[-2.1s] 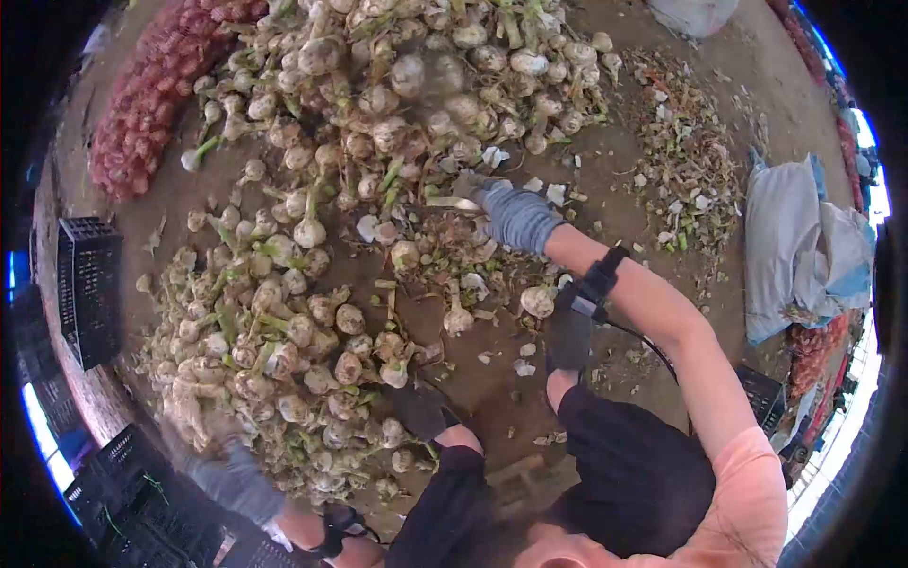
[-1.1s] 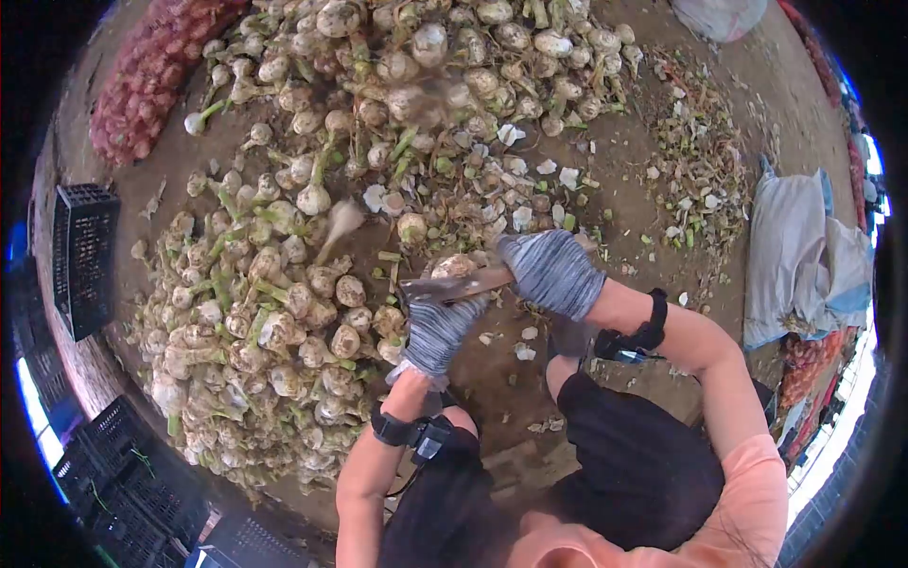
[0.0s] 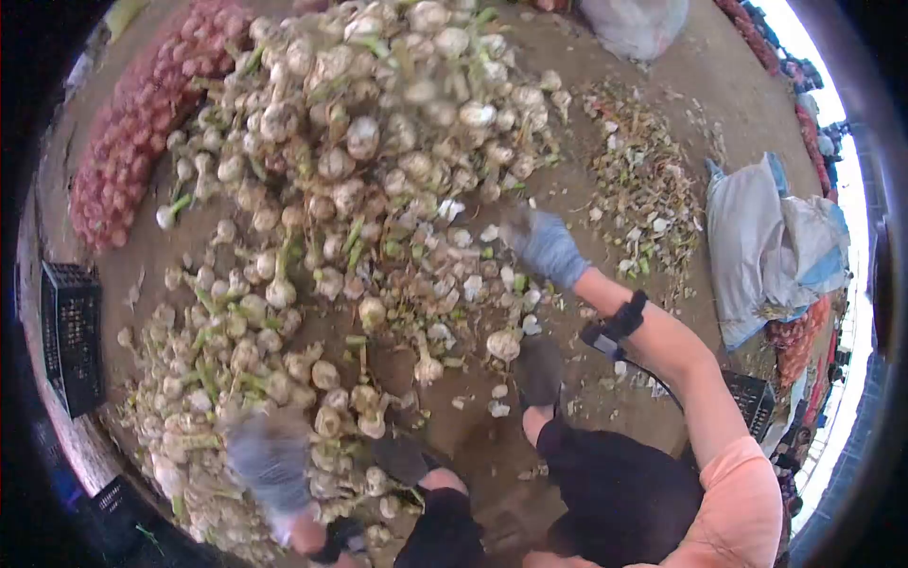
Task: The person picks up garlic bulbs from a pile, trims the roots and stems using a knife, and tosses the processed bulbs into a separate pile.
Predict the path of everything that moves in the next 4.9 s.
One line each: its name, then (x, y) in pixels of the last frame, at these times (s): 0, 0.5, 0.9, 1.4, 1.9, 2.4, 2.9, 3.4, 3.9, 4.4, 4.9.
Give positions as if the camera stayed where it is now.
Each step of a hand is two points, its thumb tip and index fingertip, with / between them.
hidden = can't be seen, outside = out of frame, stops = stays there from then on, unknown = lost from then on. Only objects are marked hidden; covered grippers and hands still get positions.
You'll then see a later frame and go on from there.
knife: hidden hidden (413, 271) (450, 308) (449, 313) (500, 81) (532, 104) (505, 72) (532, 105) (521, 110) (503, 148)
garlic bulb: hidden (473, 137) (397, 333) (400, 358) (439, 361) hidden hidden hidden hidden hidden hidden
bunch of small garlic bulbs: hidden hidden hidden hidden hidden hidden hidden hidden (450, 273) (463, 253) (445, 241)
left hand: (286, 423)/(265, 424) (358, 385)/(300, 342) (431, 343)/(395, 311) (430, 371)/(397, 339) (451, 381)/(442, 368) (249, 434)/(205, 418) (423, 301)/(410, 260) (452, 157)/(456, 144) (452, 264)/(454, 257) (444, 232)/(464, 220) (410, 217)/(443, 203)
right hand: (502, 244)/(515, 233) (467, 156)/(477, 127) (429, 309)/(434, 288) (482, 307)/(484, 299) (457, 320)/(460, 308) (498, 125)/(515, 115) (507, 135)/(527, 116) (496, 102)/(507, 100) (516, 140)/(516, 133) (500, 138)/(509, 131) (486, 185)/(486, 172)

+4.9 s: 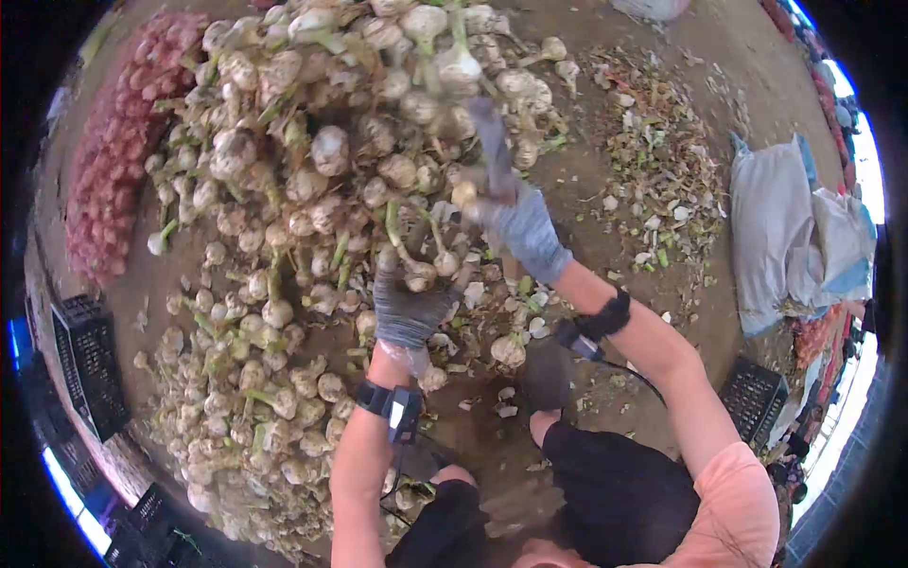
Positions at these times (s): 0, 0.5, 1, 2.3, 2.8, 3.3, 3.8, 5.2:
knife: (494, 149) (453, 226) (442, 269) (522, 316) (465, 305) (395, 291) (409, 266) (580, 207)
bunch of small garlic bulbs: (430, 270) (358, 340) hidden hidden hidden hidden hidden hidden
round garlic bulb: (508, 351) (508, 351) (508, 351) (507, 351) (504, 340) (410, 325) (407, 295) hidden
low wooden stool: (514, 503) hidden hidden hidden (501, 502) (538, 489) (557, 465) (557, 465)
left hand: (386, 250)/(427, 221) (339, 321)/(352, 326) (69, 456)/(69, 448) (414, 530)/(404, 523) (476, 539)/(474, 533) (459, 559)/(464, 558) (432, 542)/(435, 539) (459, 313)/(397, 271)
right hand: (475, 200)/(476, 178) (438, 285)/(437, 268) (443, 323)/(438, 307) (515, 350)/(521, 316) (501, 350)/(501, 308) (407, 341)/(421, 291) (409, 306)/(405, 273) (572, 222)/(566, 215)

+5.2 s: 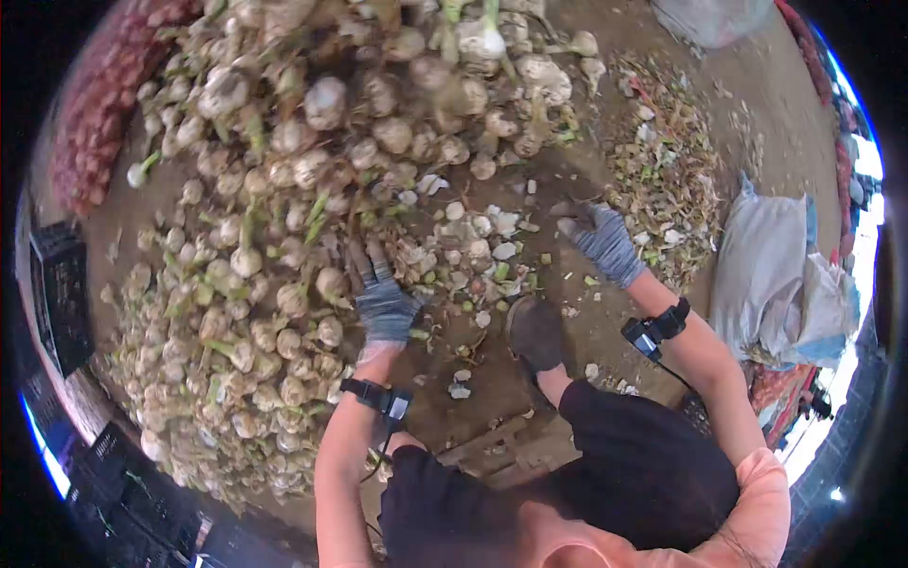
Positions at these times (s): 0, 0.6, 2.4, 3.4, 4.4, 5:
knife: (575, 210) (637, 174) (702, 378) hidden (584, 159) (467, 249)
left hand: (429, 289)/(373, 238) (514, 346)/(512, 292) (589, 519)/(621, 494) unknown
right hand: (563, 224)/(558, 215) (618, 203)/(621, 192) (683, 402)/(683, 388) unknown

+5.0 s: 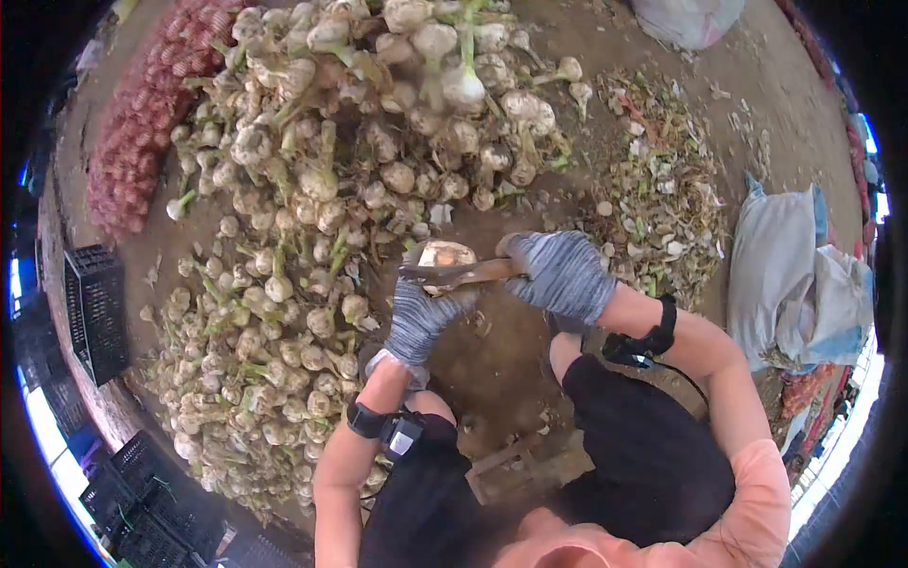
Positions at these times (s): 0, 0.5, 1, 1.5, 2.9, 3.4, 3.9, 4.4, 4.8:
knife: (457, 273) (478, 296) (512, 259) (515, 243) (503, 259) (442, 297) (445, 297) (472, 274) (492, 257)
garlic bulb: (445, 264) (456, 284) (470, 302) (306, 329) hidden hidden hidden hidden hidden
garlic bulb: hidden hidden hidden hidden hidden (437, 281) (448, 285) (452, 303) (465, 309)
left hand: (479, 295)/(441, 243) (479, 304)/(469, 280) (493, 324)/(482, 308) (323, 374)/(308, 374) (404, 279)/(370, 245) (451, 294)/(441, 267) (475, 322)/(458, 287) (486, 313)/(461, 281) (491, 317)/(475, 305)
right hand: (508, 279)/(509, 251) (524, 282)/(528, 263) (514, 270)/(518, 257) (529, 260)/(543, 249) (505, 274)/(517, 262) (486, 296)/(494, 275) (501, 302)/(496, 273) (542, 265)/(543, 251) (506, 276)/(512, 261)

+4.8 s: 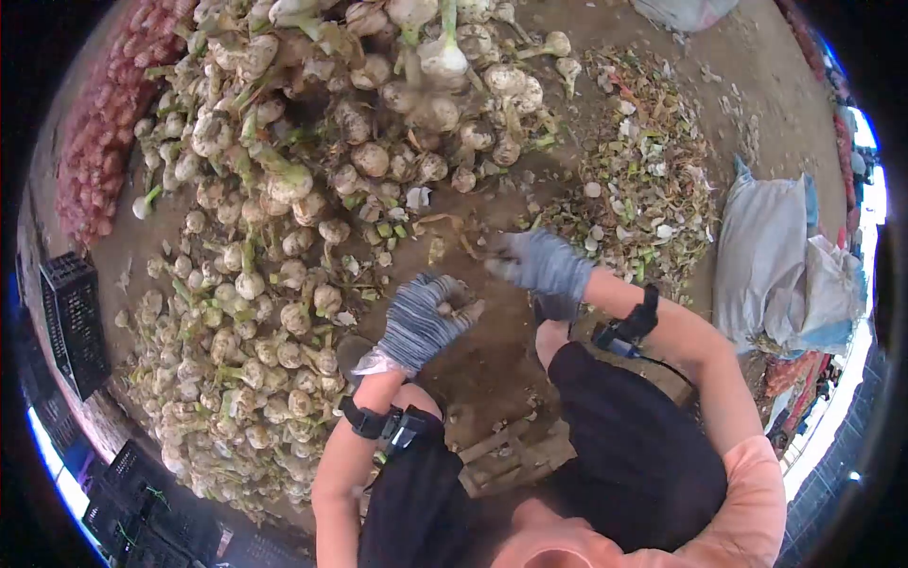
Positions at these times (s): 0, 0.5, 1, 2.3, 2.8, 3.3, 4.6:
knife: (475, 244) (450, 244) (460, 223) (403, 282) (512, 219) (498, 234) (471, 245)
garlic bulb: (448, 304) (348, 363) hidden hidden hidden hidden hidden
garlic bulb: hidden hidden hidden (404, 266) (414, 279) (423, 273) hidden
left hand: (477, 312)/(460, 299) (357, 356)/(346, 362) (286, 322)/(302, 315) (427, 273)/(408, 249) (442, 297)/(415, 264) (438, 288)/(433, 285) (376, 248)/(361, 223)
right hand: (491, 265)/(496, 248) (479, 268)/(488, 254) (473, 254)/(480, 246) (462, 282)/(463, 259) (529, 242)/(538, 220) (515, 256)/(523, 244) (474, 262)/(481, 240)

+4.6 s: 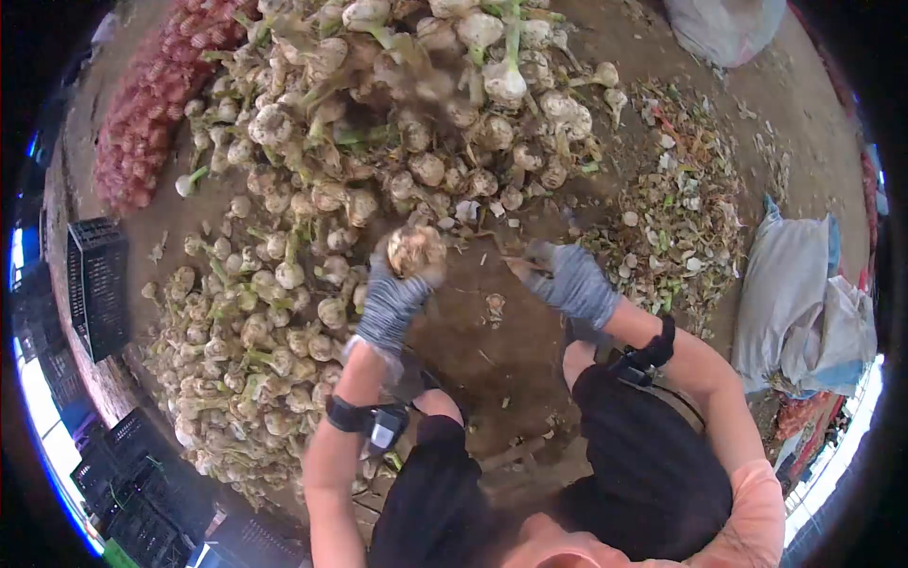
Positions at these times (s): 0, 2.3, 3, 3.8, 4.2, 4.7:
knife: (518, 260) (503, 245) (540, 236) (538, 238) (528, 250) (537, 247)
garlic bulb: hidden (394, 247) (449, 299) (327, 306) hidden hidden
left hand: (428, 253)/(415, 227) (408, 251)/(392, 222) (490, 320)/(479, 293) (357, 343)/(344, 339) (250, 188)/(234, 194) (332, 196)/(295, 162)
right hand: (520, 276)/(526, 256) (528, 266)/(534, 245) (570, 257)/(576, 242) (550, 260)/(565, 252) (539, 273)/(554, 263) (538, 261)/(542, 244)

